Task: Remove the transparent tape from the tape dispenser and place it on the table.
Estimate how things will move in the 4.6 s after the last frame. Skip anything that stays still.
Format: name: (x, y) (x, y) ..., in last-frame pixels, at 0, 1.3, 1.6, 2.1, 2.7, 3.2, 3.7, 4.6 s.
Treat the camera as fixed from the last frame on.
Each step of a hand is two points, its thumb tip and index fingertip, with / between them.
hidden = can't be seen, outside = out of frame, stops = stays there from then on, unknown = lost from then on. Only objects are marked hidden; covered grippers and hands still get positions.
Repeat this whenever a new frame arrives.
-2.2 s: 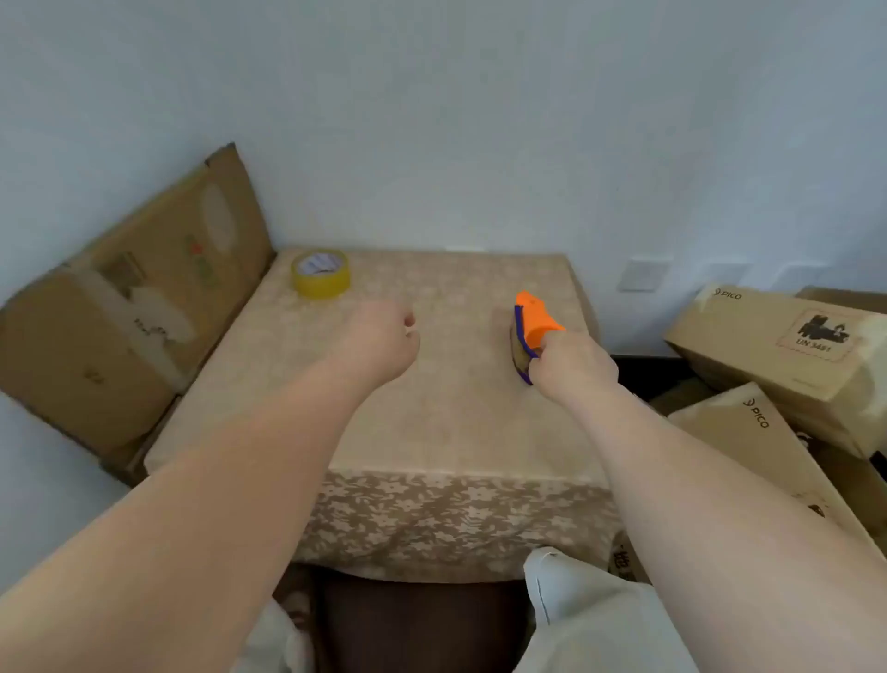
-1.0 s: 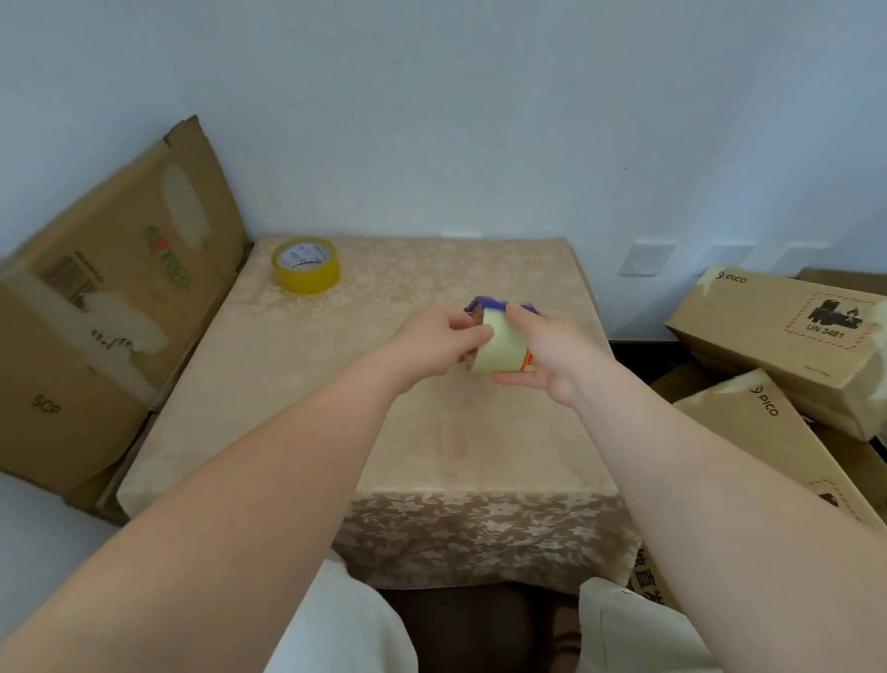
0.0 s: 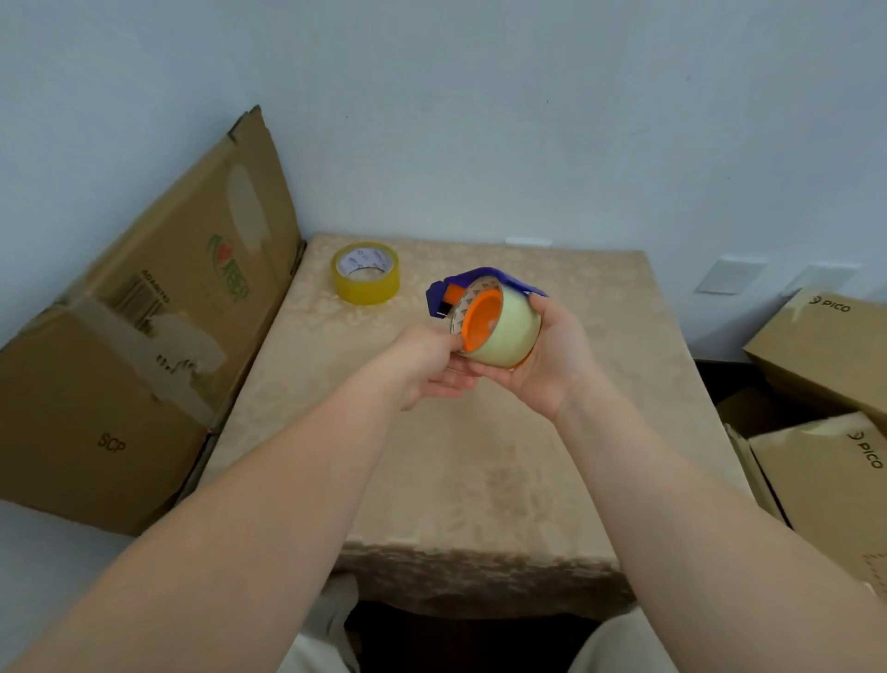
orange and blue tape dispenser: (478, 305) (490, 322) (528, 341) (572, 378) (559, 432) stops
transparent tape roll: (496, 323) (424, 306) (453, 318) (462, 361) (479, 411) (511, 418) (513, 419) (533, 448)
left hand: (464, 339)/(473, 351) (377, 319)/(401, 315) (403, 330)/(427, 328) (411, 384)/(438, 372) (433, 401)/(451, 381) (472, 378)/(472, 369) (509, 451)/(510, 430) (552, 462)/(538, 470)
right hand: (520, 301)/(481, 303) (493, 308)/(476, 307) (526, 339)/(510, 324) (572, 421)/(564, 408) (527, 374)/(503, 414) (510, 423)/(508, 405) (520, 401)/(535, 393) (585, 371)/(588, 384)

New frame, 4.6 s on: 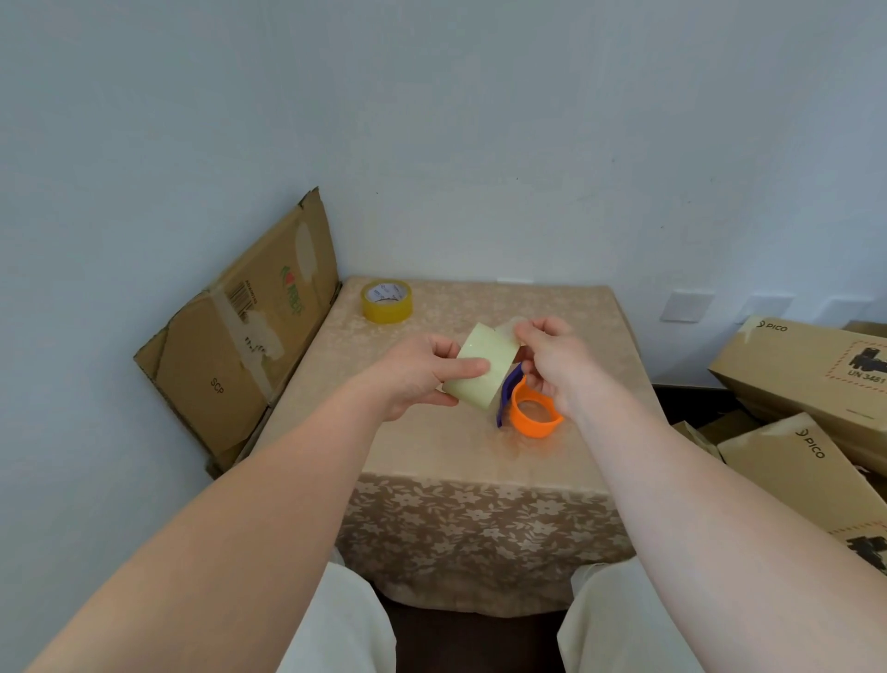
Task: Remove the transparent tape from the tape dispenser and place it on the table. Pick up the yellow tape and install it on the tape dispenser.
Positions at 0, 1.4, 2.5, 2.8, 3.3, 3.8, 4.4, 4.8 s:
transparent tape roll: (481, 365) (485, 357) (570, 299) (588, 285) (588, 292) stops
yellow tape roll: (387, 301) (387, 301) (387, 301) (387, 301) (387, 301) (387, 301) (387, 303) (404, 330)
left hand: (489, 366)/(480, 370) (484, 361)/(482, 355) (501, 311)/(506, 309) (507, 316)/(512, 312) (490, 317)/(497, 316) (397, 323)/(398, 310) (387, 317)/(389, 308) (406, 334)/(405, 328)
right hand: (517, 326)/(516, 330) (499, 329)/(494, 322) (577, 306)/(567, 299) (592, 298)/(583, 288) (549, 308)/(540, 312) (471, 332)/(465, 339) (469, 337)/(463, 341) (481, 329)/(473, 333)

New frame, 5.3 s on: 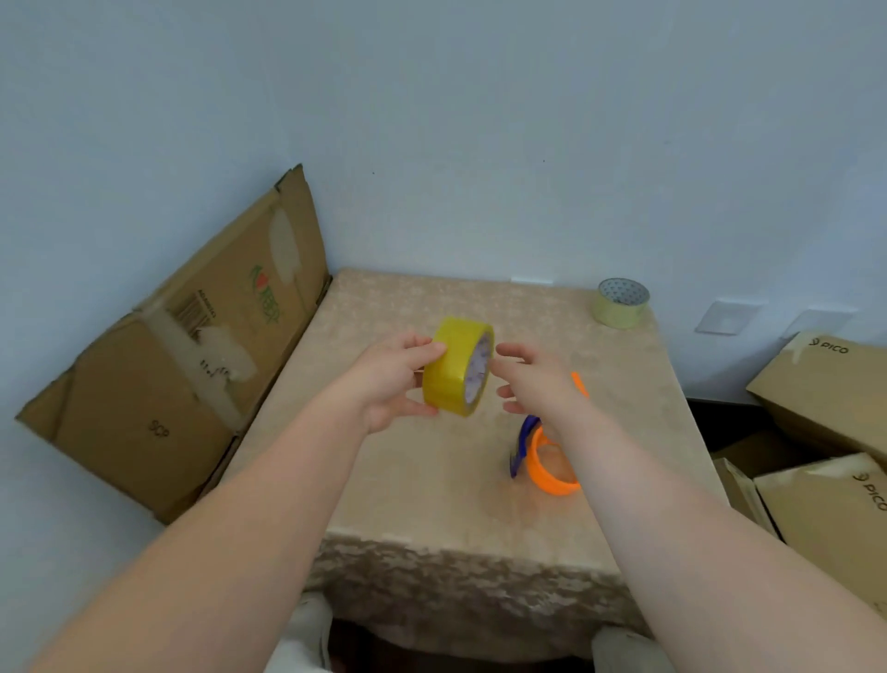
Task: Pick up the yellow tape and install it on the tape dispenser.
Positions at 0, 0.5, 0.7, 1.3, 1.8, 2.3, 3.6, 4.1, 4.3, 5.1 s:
orange and blue tape dispenser: (549, 455) (549, 455) (549, 455) (549, 455) (556, 421) (564, 427) (509, 315) (510, 330) (511, 338) (473, 404)
yellow tape roll: (459, 366) (474, 389) (471, 391) (486, 405) (464, 406) (461, 405) (498, 381) (491, 402) (469, 407) (484, 357)
left hand: (447, 346)/(443, 351) (445, 371)/(460, 375) (434, 375)/(461, 376) (458, 418)/(468, 405) (436, 430)/(442, 430) (435, 430)/(441, 429) (480, 408)/(494, 415) (465, 420)/(479, 403) (463, 420)/(479, 372) (465, 367)/(467, 329)
right hand: (491, 357)/(494, 347) (505, 392)/(495, 396) (501, 399)/(494, 396) (506, 383)/(517, 379) (534, 453)/(550, 462) (550, 439)/(555, 432) (570, 340)/(495, 349) (572, 330)/(480, 370) (516, 402)/(480, 408) (541, 435)/(505, 433)

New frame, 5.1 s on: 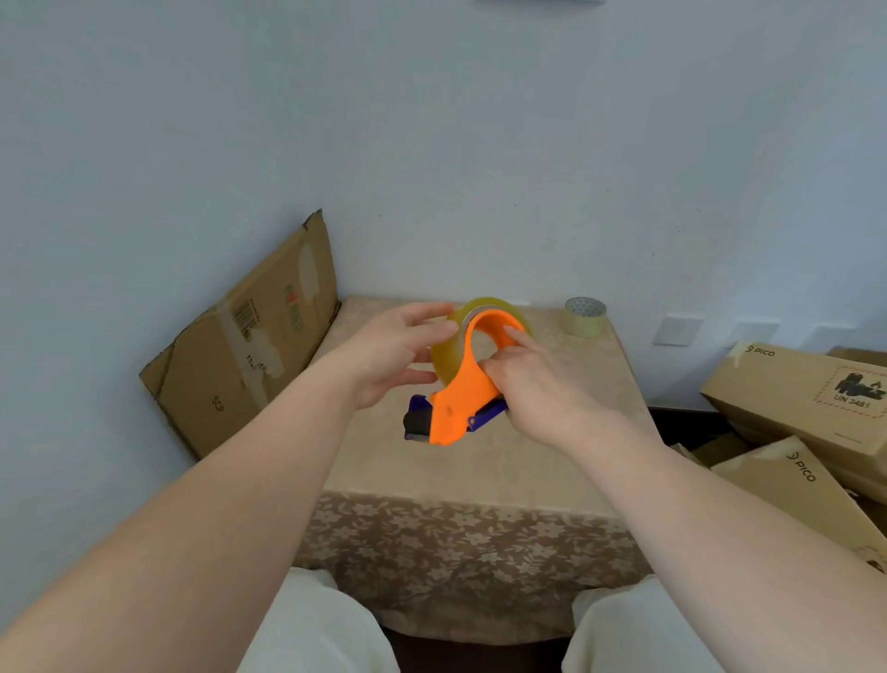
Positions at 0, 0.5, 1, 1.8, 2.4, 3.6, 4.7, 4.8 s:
orange and blue tape dispenser: (464, 386) (473, 400) (486, 401) (487, 397) (468, 406) (465, 412) (462, 419) (463, 419)
yellow tape roll: (471, 337) (473, 349) (476, 344) (477, 343) (451, 340) (467, 350) (467, 359) (467, 359)
left hand: (458, 328)/(458, 310) (479, 350)/(475, 305) (483, 336)/(478, 292) (481, 348)/(459, 315) (483, 368)/(474, 327) (471, 360)/(480, 347) (475, 379)/(481, 361) (475, 380)/(481, 361)
right hand: (513, 386)/(488, 387) (507, 402)/(484, 388) (510, 382)/(489, 370) (516, 390)/(492, 373) (497, 345)/(473, 336) (478, 337)/(455, 336) (482, 344)/(459, 350) (479, 346)/(458, 350)

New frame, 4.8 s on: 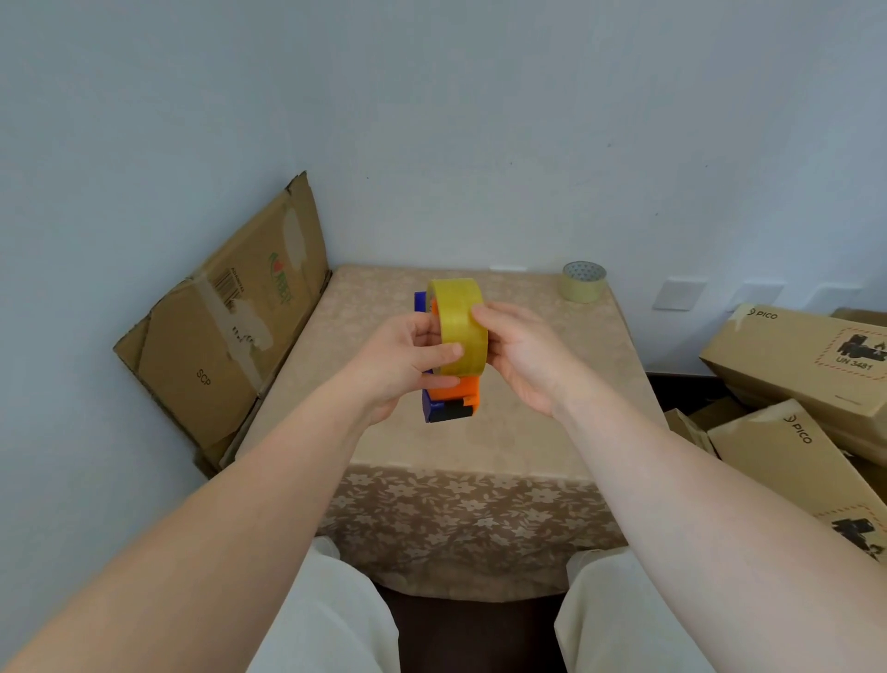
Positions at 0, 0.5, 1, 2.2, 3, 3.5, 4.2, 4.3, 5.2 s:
orange and blue tape dispenser: (452, 389) (450, 398) (453, 400) (443, 360) (440, 398) (425, 384) (436, 357) (435, 355) (454, 353)
yellow tape roll: (457, 326) (452, 338) (453, 338) (457, 344) (450, 350) (440, 349) (447, 347) (446, 346) (448, 357)
left hand: (466, 348)/(473, 328) (456, 328)/(464, 332) (453, 326)/(462, 330) (456, 345)/(468, 343) (442, 332)/(457, 343) (436, 337)/(449, 345) (444, 335)/(454, 343) (444, 341)/(454, 344) (449, 346)/(461, 349)
right hand: (470, 312)/(449, 316) (469, 331)/(441, 323) (470, 329)/(443, 327) (456, 351)/(439, 323) (452, 343)/(449, 330) (458, 325)/(449, 344) (457, 322)/(448, 333) (456, 329)/(447, 335) (461, 361)/(453, 360)

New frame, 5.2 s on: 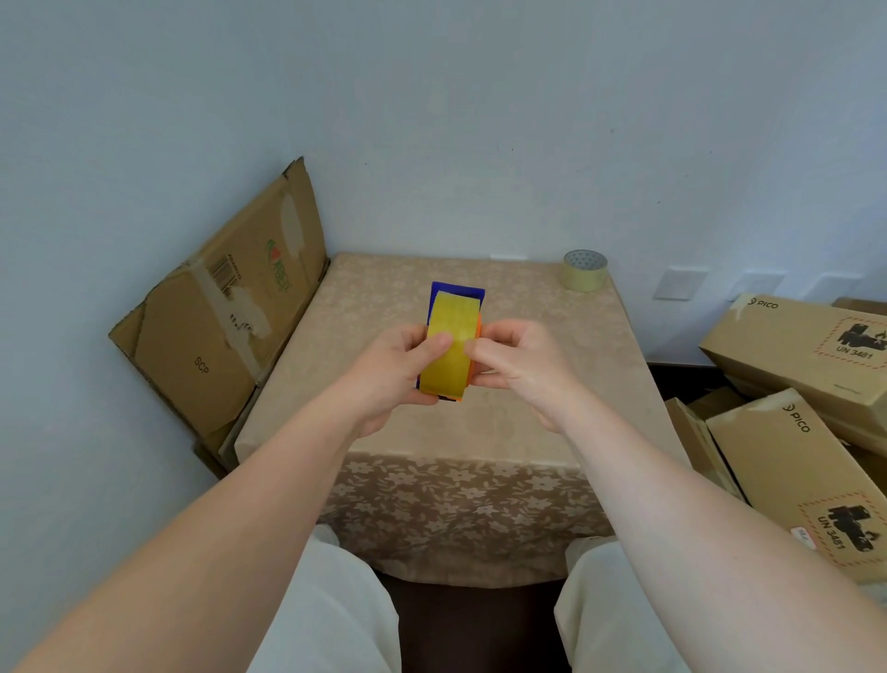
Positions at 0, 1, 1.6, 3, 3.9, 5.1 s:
orange and blue tape dispenser: (455, 340) (457, 356) (434, 356) (449, 371) (470, 370) (444, 318)
yellow tape roll: (449, 344) (457, 352) (448, 343) (458, 345) (467, 344) (471, 327)
left hand: (450, 332)/(462, 336) (455, 356)/(468, 346) (449, 337)/(456, 336) (447, 327)/(448, 306) (459, 351)/(455, 310) (475, 345)/(476, 334)
right hand: (463, 348)/(454, 348) (480, 364)/(461, 349) (466, 356)/(457, 346) (451, 394)/(456, 349) (453, 380)/(466, 341) (488, 320)/(465, 323)

